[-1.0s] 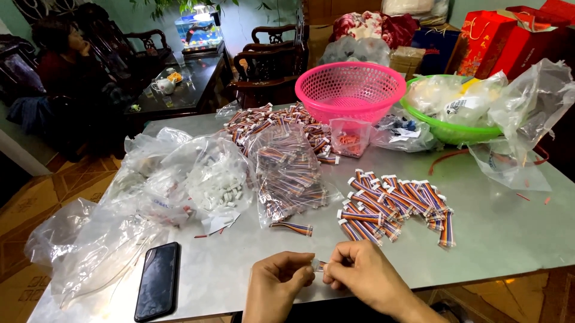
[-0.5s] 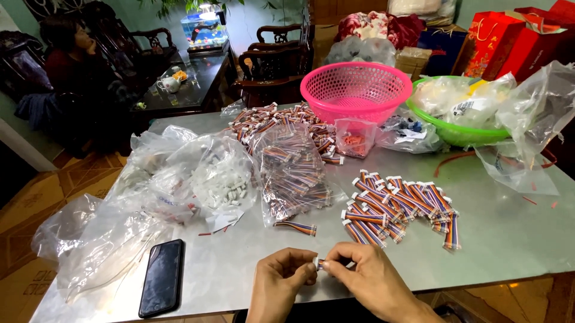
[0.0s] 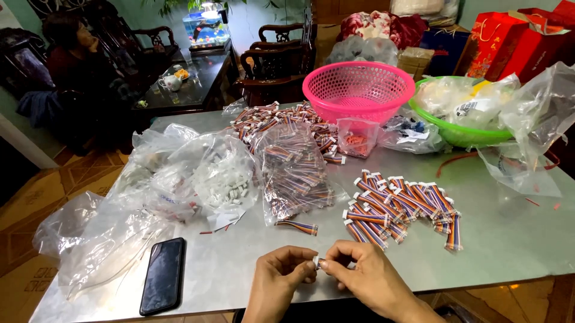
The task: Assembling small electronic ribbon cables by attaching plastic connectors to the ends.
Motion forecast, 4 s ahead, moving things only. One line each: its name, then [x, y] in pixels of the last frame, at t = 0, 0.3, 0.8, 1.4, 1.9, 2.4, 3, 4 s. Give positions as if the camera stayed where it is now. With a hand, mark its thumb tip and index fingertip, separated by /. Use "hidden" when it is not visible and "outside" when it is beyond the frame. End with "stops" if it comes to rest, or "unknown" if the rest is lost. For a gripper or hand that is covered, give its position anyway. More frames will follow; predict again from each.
left hand: [315, 263]/[316, 257] [315, 263]/[317, 257] [313, 263]/[315, 257] [310, 255]/[315, 264] [312, 255]/[315, 265] [310, 252]/[308, 269] [312, 252]/[312, 267] [306, 255]/[304, 261]
right hand: [321, 264]/[326, 272] [323, 267]/[327, 275] [321, 267]/[324, 273] [321, 263]/[321, 268] [323, 263]/[325, 272] [320, 261]/[319, 269] [317, 265]/[319, 274] [372, 200]/[367, 194]

